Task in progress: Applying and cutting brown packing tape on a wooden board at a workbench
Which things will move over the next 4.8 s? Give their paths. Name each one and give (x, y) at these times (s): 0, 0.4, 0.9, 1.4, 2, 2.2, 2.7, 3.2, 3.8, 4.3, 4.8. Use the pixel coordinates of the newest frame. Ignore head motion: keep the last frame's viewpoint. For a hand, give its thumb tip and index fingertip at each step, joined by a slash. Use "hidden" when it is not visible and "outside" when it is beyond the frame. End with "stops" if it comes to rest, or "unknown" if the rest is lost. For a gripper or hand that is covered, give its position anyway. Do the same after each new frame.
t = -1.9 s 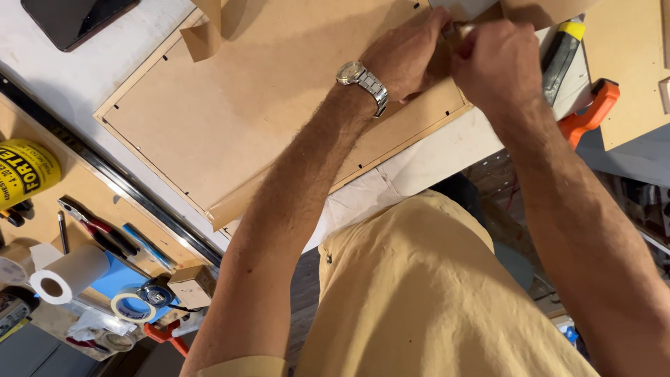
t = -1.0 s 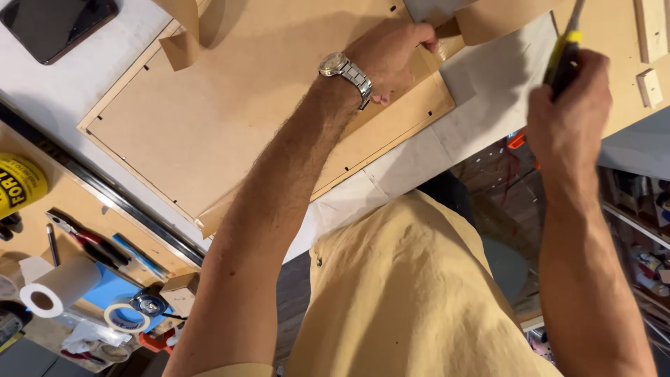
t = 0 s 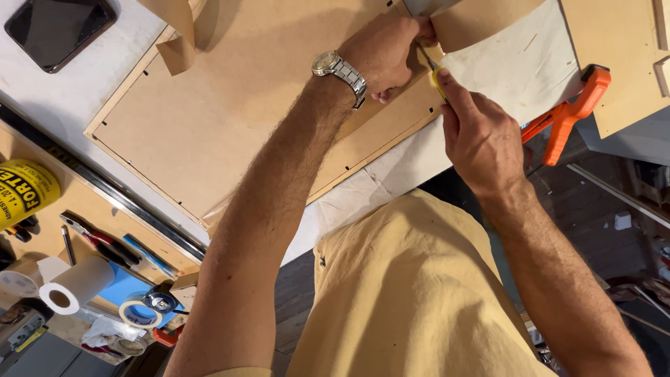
yellow and black utility knife: (443, 88) (442, 85) (442, 83) (449, 94) (446, 82) (440, 80) (490, 126) (536, 85) stops
roll of brown packing tape: (484, 19) (484, 19) (484, 19) (484, 19) (484, 19) (484, 19) (484, 19) (484, 19) (509, 5) (516, 25) (387, 163)
curled strip of brown tape: (379, 117) (379, 117) (379, 117) (379, 117) (379, 117) (379, 117) (379, 117) (379, 117) (349, 203) hidden hidden
left hand: (398, 65)/(435, 44) (397, 61)/(433, 45) (392, 68)/(434, 48) (402, 63)/(420, 53) (408, 65)/(433, 40) (401, 71)/(426, 45) (398, 63)/(433, 44) (437, 77)/(412, 48) (403, 131)/(408, 129) (148, 41)/(127, 10) (384, 222)/(323, 154)
right hand: (446, 105)/(444, 70) (449, 106)/(445, 67) (449, 108)/(448, 71) (463, 120)/(458, 84) (452, 105)/(453, 69) (452, 101)/(447, 66) (495, 145)/(491, 112) (508, 49)/outside (510, 42)/outside (520, 48)/outside (416, 167)/(430, 104)

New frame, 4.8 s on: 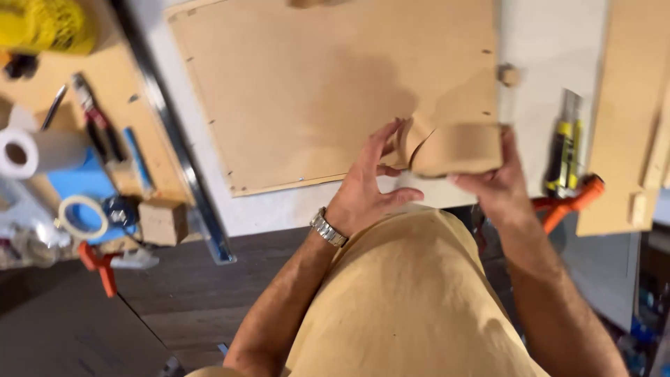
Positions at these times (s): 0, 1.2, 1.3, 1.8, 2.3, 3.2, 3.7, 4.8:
roll of brown packing tape: (457, 147) (300, 146) (294, 145) (286, 138) (285, 136) (392, 127) (548, 104) (557, 95)
curled strip of brown tape: hidden (252, 156) (250, 156) (243, 148) (241, 149) (290, 137) (362, 126) (390, 117)
left hand: (425, 198)/(395, 122) (250, 161)/(222, 141) (241, 159)/(216, 146) (224, 155)/(222, 149) (224, 158)/(221, 145) (223, 159)/(224, 143) (230, 159)/(229, 144) (343, 96)/(355, 81)
right hand: (452, 176)/(486, 130) (305, 164)/(315, 126) (301, 164)/(308, 126) (289, 160)/(303, 121) (291, 157)/(301, 119) (400, 145)/(404, 108) (554, 134)/(568, 83) (419, 159)/(442, 116)

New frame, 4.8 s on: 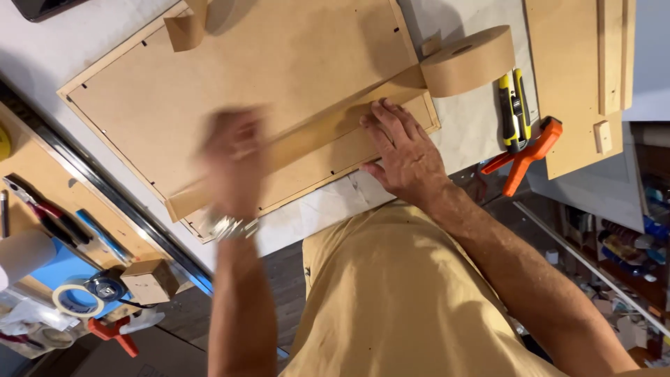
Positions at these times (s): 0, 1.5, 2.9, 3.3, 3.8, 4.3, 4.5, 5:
yellow and black utility knife: (509, 110) (434, 123) (426, 101) (426, 99) (425, 107) (427, 117) (429, 122) (465, 147)
curled strip of brown tape: (309, 136) (358, 51) stops
left hand: (253, 133)/(258, 114) (400, 93)/(423, 77) (405, 93)/(419, 67) (391, 87)/(407, 69) (398, 86)/(423, 68) (400, 88)/(418, 73) stops
right hand: (355, 165)/(361, 118) (437, 152)/(442, 114) (431, 130)/(430, 99) (433, 129)/(430, 100) (433, 141)/(431, 107) (434, 149)/(435, 115) (435, 151)/(437, 118) (468, 168)/(471, 137)

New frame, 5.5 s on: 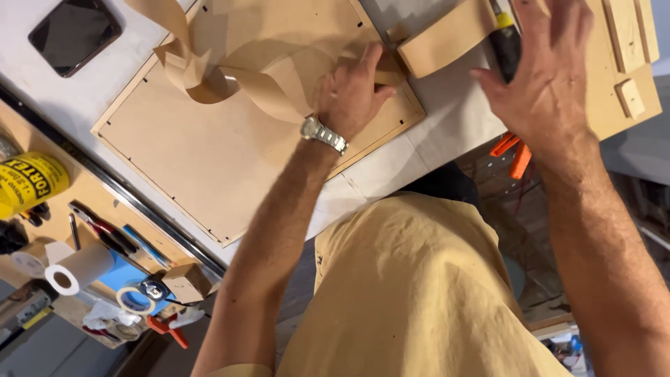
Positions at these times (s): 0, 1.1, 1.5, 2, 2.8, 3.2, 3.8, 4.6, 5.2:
roll of brown packing tape: (447, 39) (446, 39) (436, 47) outside outside stops
curled strip of brown tape: (173, 29) (173, 29) (173, 29) (173, 29) outside (197, 181) (233, 234) (268, 279) (263, 284)
curled strip of brown tape: (267, 92) (343, 84) (284, 143) (200, 235) (108, 326) (151, 335) outside outside outside
left hand: (398, 94)/(377, 52) (417, 87)/(407, 98) (380, 133)/(380, 132) (299, 221)/(302, 216) (169, 241)/(194, 235) (208, 184)/(190, 180) (131, 257)/(135, 252) (203, 302)/(192, 272) (201, 303)/(228, 269)
right hand: (470, 71)/outside (469, 57)/outside (458, 68)/(450, 12) outside (149, 46)/outside (241, 215)/(231, 211) (373, 244)/(330, 239) (273, 289)/(260, 274) (260, 309)/(266, 307)

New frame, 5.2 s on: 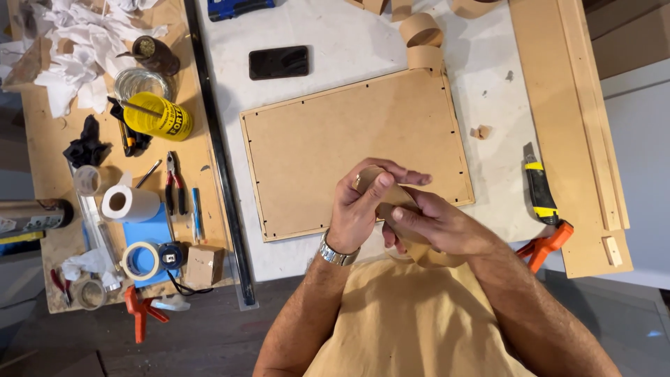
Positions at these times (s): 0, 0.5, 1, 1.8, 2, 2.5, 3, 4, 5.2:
curled strip of brown tape: (396, 199) (393, 210) (404, 215) (404, 222) (416, 241) (474, 265) (597, 186) (620, 197) (509, 224)
curled strip of brown tape: (419, 239) (412, 235) (418, 238) (415, 234) (423, 247) (472, 266) (590, 189) (612, 200) (503, 225)
left hand: (388, 169)/(401, 166) (355, 151)/(378, 157) (326, 135)/(346, 141) (337, 160)/(362, 164) (348, 201)/(359, 194) (385, 250)/(376, 253) (530, 205)/(514, 207) (605, 203)/(599, 205) (418, 250)/(407, 253)
right hand: (386, 213)/(378, 225) (410, 195)/(397, 197) (415, 219)/(391, 227) (438, 279)/(432, 281) (463, 282)/(450, 279) (578, 283)/(562, 277) (634, 204)/(647, 193) (627, 179)/(632, 175) (615, 169)/(593, 194)

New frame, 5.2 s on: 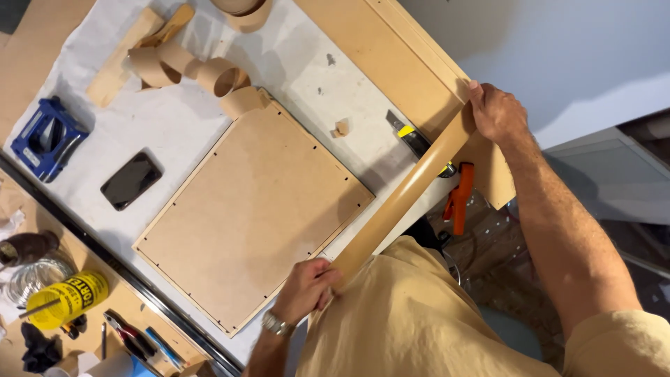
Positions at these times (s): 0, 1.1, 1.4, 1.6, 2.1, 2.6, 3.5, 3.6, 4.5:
curled strip of brown tape: (403, 199) (302, 211) (447, 152) (409, 112) (322, 146) (447, 223) (478, 97) (471, 101) (403, 196)
curled strip of brown tape: (403, 199) (302, 211) (447, 152) (409, 112) (322, 146) (447, 223) (478, 97) (471, 101) (403, 196)
left hand: (339, 275)/(329, 286) (319, 256)/(329, 242) (342, 263)/(334, 281) (325, 242)/(334, 247) (289, 248)/(300, 253) (395, 229)/(396, 239) (478, 111)/(464, 110) (474, 115)/(462, 114) (326, 283)/(323, 300)
right hand: (471, 81)/(478, 104) (286, 133)/(255, 157) (528, 59)/(491, 61) (513, 93)/(463, 84) (356, 156)/(355, 155) (431, 256)/(414, 207) (496, 69)/(495, 66) (477, 65)/(469, 88) (473, 72)/(487, 104)

